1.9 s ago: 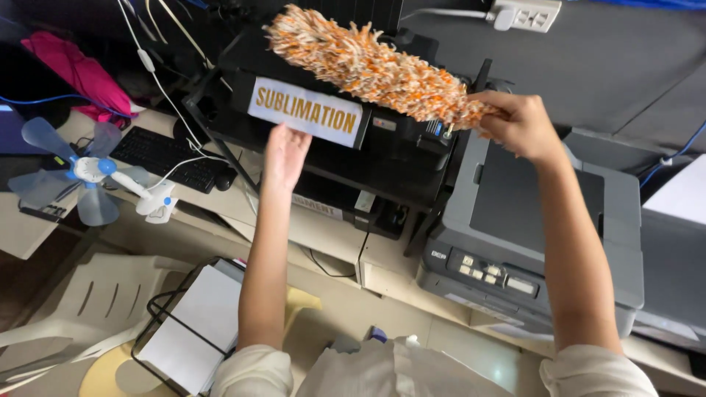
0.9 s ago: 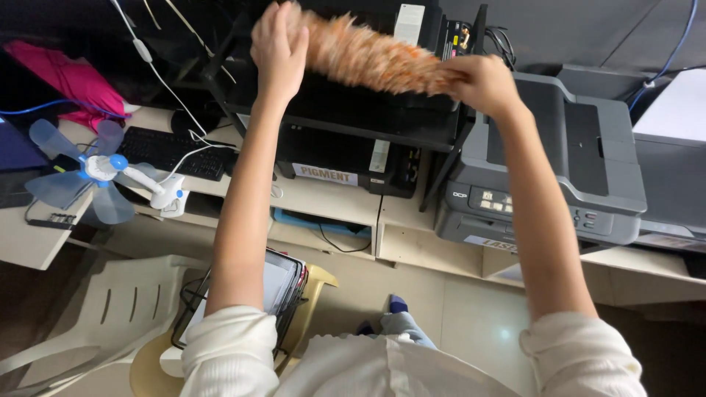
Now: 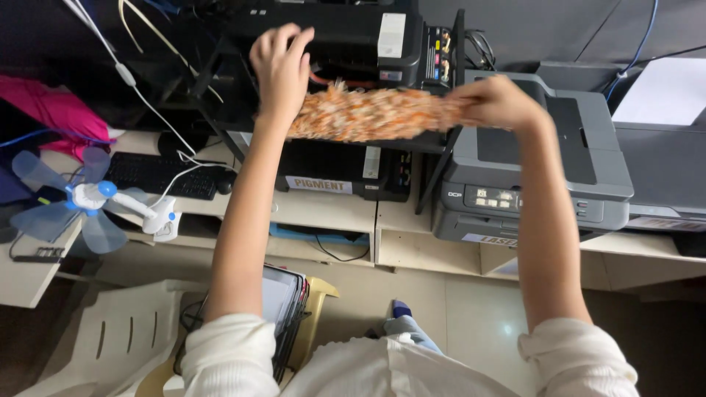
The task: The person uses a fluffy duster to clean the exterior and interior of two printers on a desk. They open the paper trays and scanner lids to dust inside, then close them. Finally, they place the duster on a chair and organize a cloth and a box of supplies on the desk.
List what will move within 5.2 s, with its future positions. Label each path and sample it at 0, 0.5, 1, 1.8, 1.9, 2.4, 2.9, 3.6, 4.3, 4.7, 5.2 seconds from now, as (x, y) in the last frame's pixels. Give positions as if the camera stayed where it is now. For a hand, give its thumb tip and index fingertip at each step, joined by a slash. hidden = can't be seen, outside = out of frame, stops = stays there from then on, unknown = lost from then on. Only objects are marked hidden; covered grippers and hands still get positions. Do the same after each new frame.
orange and white fluffy duster: (373, 114) (481, 60) (458, 92) (527, 74) (519, 69) (457, 151) (427, 138) (238, 154) (195, 119) (141, 111) (232, 185)
black printer scanner lid labeled SUBLIMATION: (325, 24) (331, 34) stops
left hand: (310, 57)/(308, 30) (333, 100)/(332, 98) (416, 116)/(419, 115) (464, 170)/(469, 169) (462, 173)/(465, 171) (412, 192)/(412, 179) (358, 205)/(358, 194) (266, 184)/(249, 172) (225, 146)/(225, 120) (176, 169)/(159, 131) (277, 236)/(269, 221)
right hand: (461, 110)/(447, 102) (521, 113)/(514, 92) (451, 169)/(453, 151) (538, 87)/(541, 73) (530, 92)/(531, 80) (513, 237)/(508, 221) (459, 182)/(451, 169) (268, 193)/(259, 185) (242, 161)/(234, 121) (240, 175)/(232, 157) (292, 236)/(287, 224)

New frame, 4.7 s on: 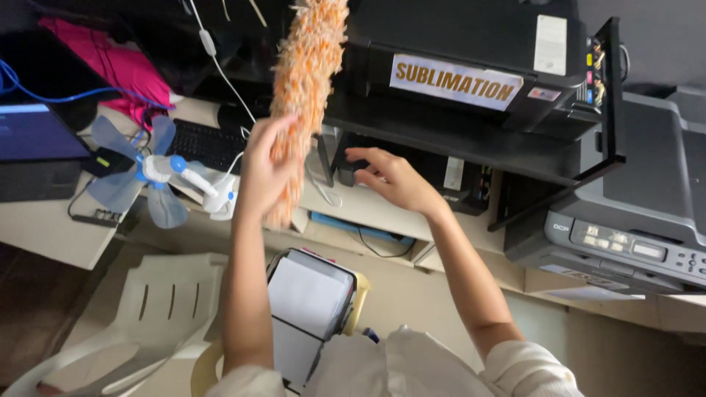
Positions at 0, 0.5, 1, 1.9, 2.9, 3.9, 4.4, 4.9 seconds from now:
orange and white fluffy duster: (302, 99) (332, 182) (393, 241) outside outside outside stops
left hand: (296, 157)/(294, 117) (356, 234)/(350, 216) (346, 250)/(350, 249) (526, 325)/(521, 326) outside outside outside outside
right hand: (359, 175)/(350, 152) (367, 234)/(363, 220) (426, 275)/(420, 261) outside outside outside outside outside

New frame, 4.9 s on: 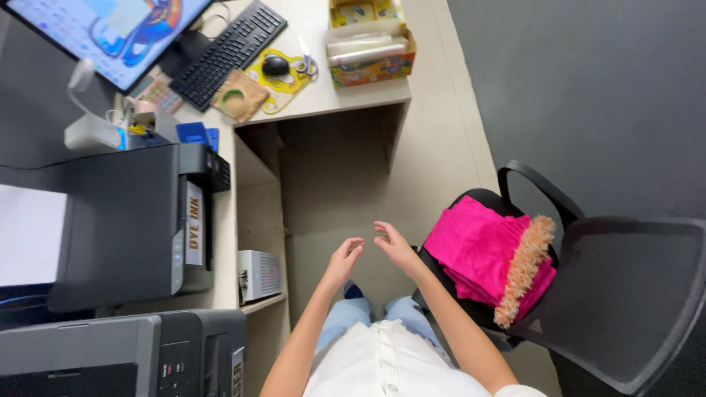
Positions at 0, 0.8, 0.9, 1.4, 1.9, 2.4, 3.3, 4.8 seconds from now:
beige cloth: (239, 96) (239, 96) (239, 96) (239, 96) (251, 58) (259, 51) outside outside
roll of masking tape: (233, 101) (233, 101) (233, 101) (233, 101) (233, 101) (261, 82) (235, 70) (235, 70)
left hand: (360, 247)/(362, 240) (309, 190)/(313, 185) (308, 173)/(312, 168) (288, 86)/(291, 85) (286, 82)/(279, 79) (276, 82)/(272, 70) (285, 6)/(298, 12) outside
right hand: (376, 239)/(375, 224) (324, 186)/(321, 174) (323, 171)/(320, 158) (317, 85)/(310, 87) (286, 68)/(285, 68) (276, 63)/(278, 70) outside outside

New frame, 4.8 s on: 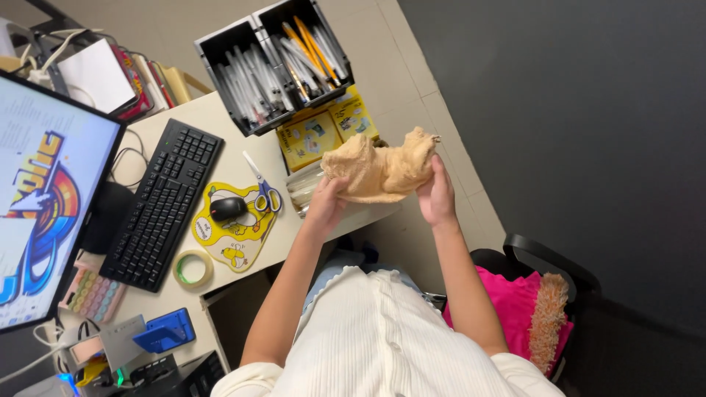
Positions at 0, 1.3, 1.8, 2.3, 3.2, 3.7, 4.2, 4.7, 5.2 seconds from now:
beige cloth: (381, 169) (278, 227) (279, 233) (285, 225) (294, 224) (291, 223) (286, 216) (284, 174) (258, 167)
blue-handled scissors: (263, 187) (263, 187) (263, 187) (263, 187) (261, 114) (219, 130) (196, 125) (174, 136) (174, 136)
black computer mouse: (227, 208) (227, 208) (234, 178) (217, 163) (192, 147) stops
colorful orange box of plastic sheets: (309, 190) (309, 190) (309, 190) (309, 190) (309, 190) (309, 190) (309, 190) (309, 190) (299, 118)
left hand: (344, 178)/(347, 166) (253, 229)/(250, 220) (252, 230)/(249, 225) (256, 216)/(259, 212) (250, 192)/(270, 199) (252, 196)/(263, 195) (244, 192)/(251, 189) (260, 160)/(249, 153) (297, 157)/(288, 153)
right hand: (437, 157)/(419, 142) (278, 228)/(266, 217) (273, 200)/(256, 184) (253, 189)/(245, 171) (295, 142)/(292, 121) (267, 158)/(252, 143) (245, 156)/(233, 146) (265, 145)/(265, 121) (365, 113)/(373, 96)

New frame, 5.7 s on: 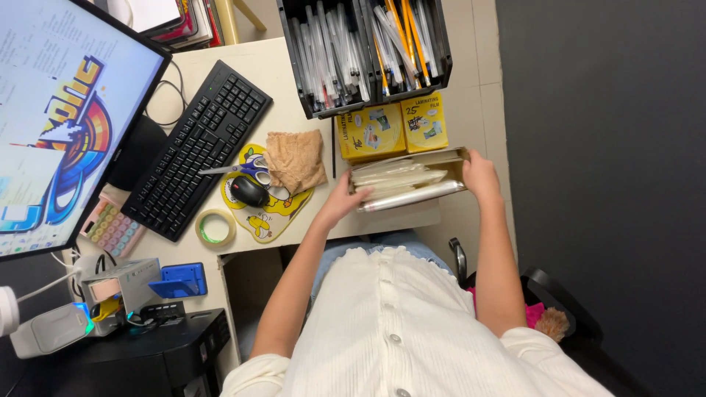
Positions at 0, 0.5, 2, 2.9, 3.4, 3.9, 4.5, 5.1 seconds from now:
colorful orange box of plastic sheets: (409, 180) (406, 197) outside outside stops
black two-compartment supply bin: (364, 50) (364, 50) (364, 50) (364, 50) (364, 50) (364, 50) (326, 102) (298, 243)
left hand: (373, 188)/(351, 168) (366, 230)/(343, 184) outside outside (204, 309)/(201, 292) (276, 200)/(264, 181) (277, 152)/(277, 132) (266, 280)/(264, 258)
right hand: (466, 161)/(469, 151) (463, 188)/(462, 173) outside (46, 390)/(22, 378) (219, 294)/(205, 269) (387, 165)/(391, 138) (397, 119)/(396, 101) (382, 236)/(384, 220)

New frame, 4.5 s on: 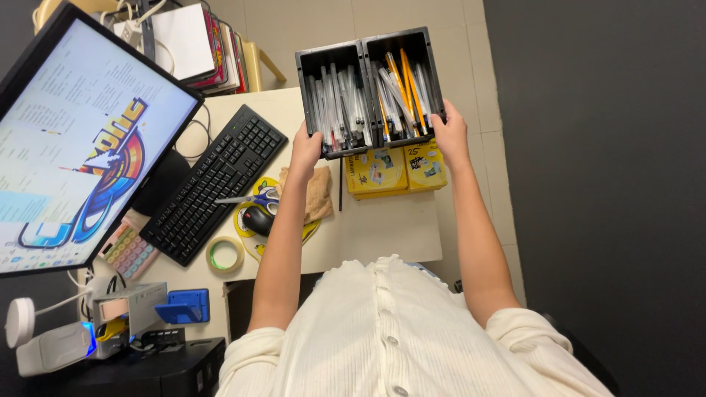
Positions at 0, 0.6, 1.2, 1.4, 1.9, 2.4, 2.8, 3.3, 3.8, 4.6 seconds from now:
black two-compartment supply bin: (371, 94) (339, 208) (326, 254) (320, 244) (315, 233) (341, 242) stops
left hand: (318, 136)/(319, 120) (293, 253)/(292, 234) (291, 271)/(291, 251) (288, 262)/(286, 242) (285, 233)/(271, 215) (336, 224)/(312, 204) (344, 227)/(312, 208) (342, 239)/(315, 224) (324, 246)/(306, 237) (323, 190)/(320, 184)
right hand: (432, 115)/(432, 100) (411, 218)/(413, 204) (387, 258)/(393, 247) (380, 247)/(384, 237) (373, 234)/(383, 215) (354, 216)/(383, 198) (355, 216)/(373, 205) (353, 223)/(362, 219) (346, 240)/(355, 227) (350, 252)/(361, 237)

